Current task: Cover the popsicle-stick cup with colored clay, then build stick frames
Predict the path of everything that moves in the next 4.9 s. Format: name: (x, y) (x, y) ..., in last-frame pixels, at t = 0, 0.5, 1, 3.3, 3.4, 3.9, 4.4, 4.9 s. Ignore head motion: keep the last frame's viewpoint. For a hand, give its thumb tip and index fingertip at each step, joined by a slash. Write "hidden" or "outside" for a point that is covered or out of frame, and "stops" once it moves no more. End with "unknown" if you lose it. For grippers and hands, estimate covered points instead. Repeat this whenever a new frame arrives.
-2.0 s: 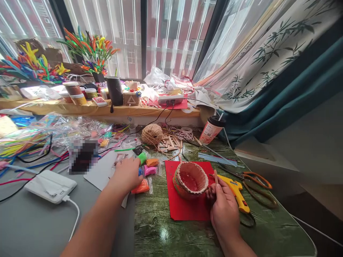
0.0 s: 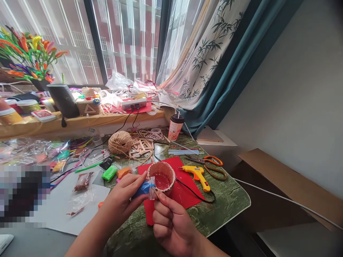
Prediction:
clay-covered popsicle-stick cup: (161, 178) (161, 178) (144, 183) (139, 182) (140, 182) (152, 183) (157, 183) (154, 182)
bag of blue clay: (144, 188) (121, 185) (106, 183) stops
wooden popsicle stick: (156, 191) (190, 169) (174, 177) hidden hidden (166, 170) (164, 175) (154, 188)
left hand: (145, 194)/(150, 173) (125, 173)/(121, 161) (142, 184)/(133, 163) (135, 169)/(135, 165) (135, 170)/(135, 166) (143, 176)/(142, 174) (150, 184)/(152, 177) (155, 193)/(151, 186)
right hand: (162, 196)/(160, 202) (192, 170)/(188, 174) (176, 178)/(171, 183) (156, 194)/(145, 174) (158, 192)/(150, 172) (173, 175)/(166, 171) (168, 175)/(165, 176) (159, 190)/(156, 193)

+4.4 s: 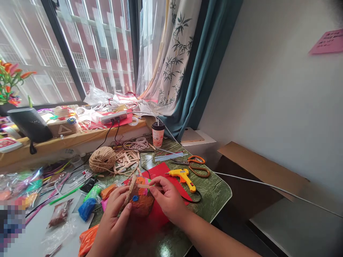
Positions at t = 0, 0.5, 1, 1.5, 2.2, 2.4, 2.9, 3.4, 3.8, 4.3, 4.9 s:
wooden popsicle stick: (147, 186) (138, 203) (137, 199) (137, 199) (138, 197) (138, 196) (140, 192) (145, 190) (138, 199) stops
left hand: (134, 199)/(136, 191) (140, 208)/(137, 201) (138, 204)/(136, 202) (135, 203)/(137, 201) (137, 202)/(138, 199) (138, 202)/(138, 204) (137, 203)/(137, 195) (136, 200)/(136, 196) (135, 202)/(135, 197) (137, 204)/(135, 192) (138, 205)/(134, 195)
right hand: (149, 186)/(149, 187) (143, 203)/(141, 207) (143, 201)/(142, 201) (144, 200)/(144, 204) (143, 196)/(145, 202) (144, 195)/(145, 201) (143, 193)/(145, 199) (150, 192)/(148, 195) (143, 201)/(143, 203) (143, 200)/(141, 199) (142, 195)/(141, 193)

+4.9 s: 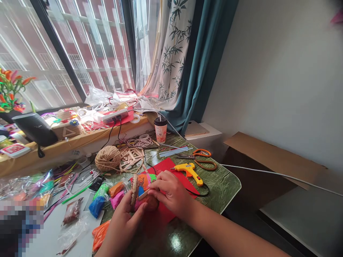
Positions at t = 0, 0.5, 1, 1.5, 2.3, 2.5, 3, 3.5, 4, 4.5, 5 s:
wooden popsicle stick: (145, 194) (144, 192) (145, 190) (145, 187) (146, 184) (146, 183) (148, 187) (150, 187) (146, 188) (146, 185) (150, 178)
right hand: (148, 191)/(147, 190) (148, 190)/(148, 190) (147, 189)/(150, 190) (149, 187)/(150, 188) (149, 183)/(151, 187) (149, 182)/(151, 185) (150, 184)/(155, 182) (148, 183)/(157, 180) (143, 184)/(152, 181) (143, 182)/(153, 178) (149, 176)/(158, 174)

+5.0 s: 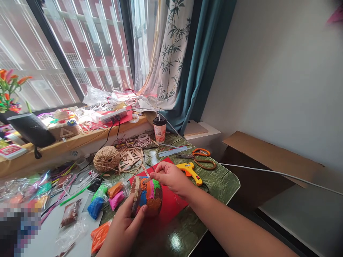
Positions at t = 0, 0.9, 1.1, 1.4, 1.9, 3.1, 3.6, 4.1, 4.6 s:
clay-covered popsicle-stick cup: (147, 196) (145, 197) (146, 198) (144, 200) (140, 198) (146, 189) stops
bag of blue clay: (95, 207) (95, 207) (95, 207) (95, 207) (95, 207) (95, 207) (95, 207) (95, 201) (130, 205)
wooden popsicle stick: (149, 178) (156, 172) (172, 190) (172, 212) (169, 213) (175, 208) (167, 193) (165, 190) (151, 210)
left hand: (146, 206)/(145, 193) (143, 205)/(142, 191) (142, 205)/(144, 195) (143, 201)/(145, 205) (134, 193)/(140, 199) (141, 203)/(148, 194) (114, 194)/(115, 180) (97, 194)/(93, 187) (132, 205)/(134, 190)
right hand: (148, 177)/(156, 174) (155, 167)/(163, 171) (156, 171)/(167, 179) (147, 190)/(159, 187) (151, 188)/(159, 191) (167, 186)/(170, 192) (169, 185)/(172, 183) (166, 191)/(166, 187) (155, 209)/(153, 206)

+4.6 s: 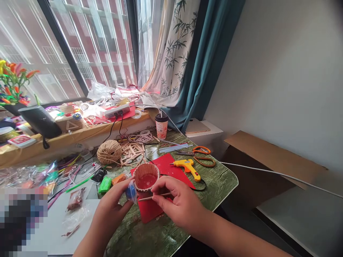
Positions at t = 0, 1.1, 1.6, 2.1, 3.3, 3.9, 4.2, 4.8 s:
clay-covered popsicle-stick cup: (146, 179) (146, 179) (146, 179) (146, 179) (139, 188) (142, 191) (141, 191) (142, 194)
bag of blue clay: (130, 191) (132, 197) (134, 202) (129, 204) (102, 198) stops
wooden popsicle stick: (150, 198) (145, 192) (144, 204) (143, 211) (159, 193) (153, 192) (152, 190) (155, 197)
left hand: (132, 195)/(135, 181) (139, 201)/(140, 184) (141, 208)/(141, 189) (135, 208)/(134, 191) (130, 185)/(129, 178) (146, 207)/(130, 171) (146, 203)/(133, 172) (148, 205)/(138, 175)
right hand: (153, 198)/(152, 195) (149, 195)/(145, 201) (146, 205)/(145, 207) (146, 210)/(146, 209) (161, 193)/(164, 192) (155, 193)/(159, 193) (152, 191)/(159, 190) (146, 200)/(155, 198)

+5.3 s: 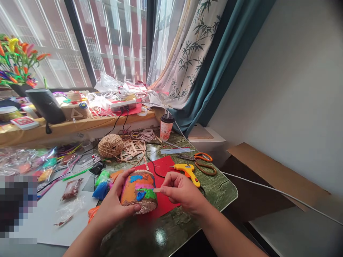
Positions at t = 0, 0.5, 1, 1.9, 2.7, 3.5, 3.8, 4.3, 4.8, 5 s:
clay-covered popsicle-stick cup: (139, 191) (139, 196) (141, 199) (140, 197) (141, 201) (143, 203) (142, 200) (142, 202) stops
wooden popsicle stick: (159, 190) (146, 205) (143, 205) (145, 210) (145, 205) (147, 195) (146, 204) (145, 205) (146, 199) (146, 197)
left hand: (141, 204)/(134, 170) (142, 213)/(137, 173) (145, 216)/(140, 176) (145, 215)/(139, 176) (148, 222)/(142, 178) (149, 228)/(144, 179) (147, 223)/(141, 178) (147, 225)/(142, 179) (148, 228)/(144, 181) (150, 228)/(145, 181)
right hand: (157, 190)/(165, 189) (145, 208)/(151, 206) (144, 206)/(152, 209) (148, 210)/(150, 214) (147, 203)/(153, 209) (148, 194)/(154, 202) (149, 204)/(154, 207) (147, 203)/(152, 209) (148, 198)/(154, 205) (147, 197)/(154, 203)

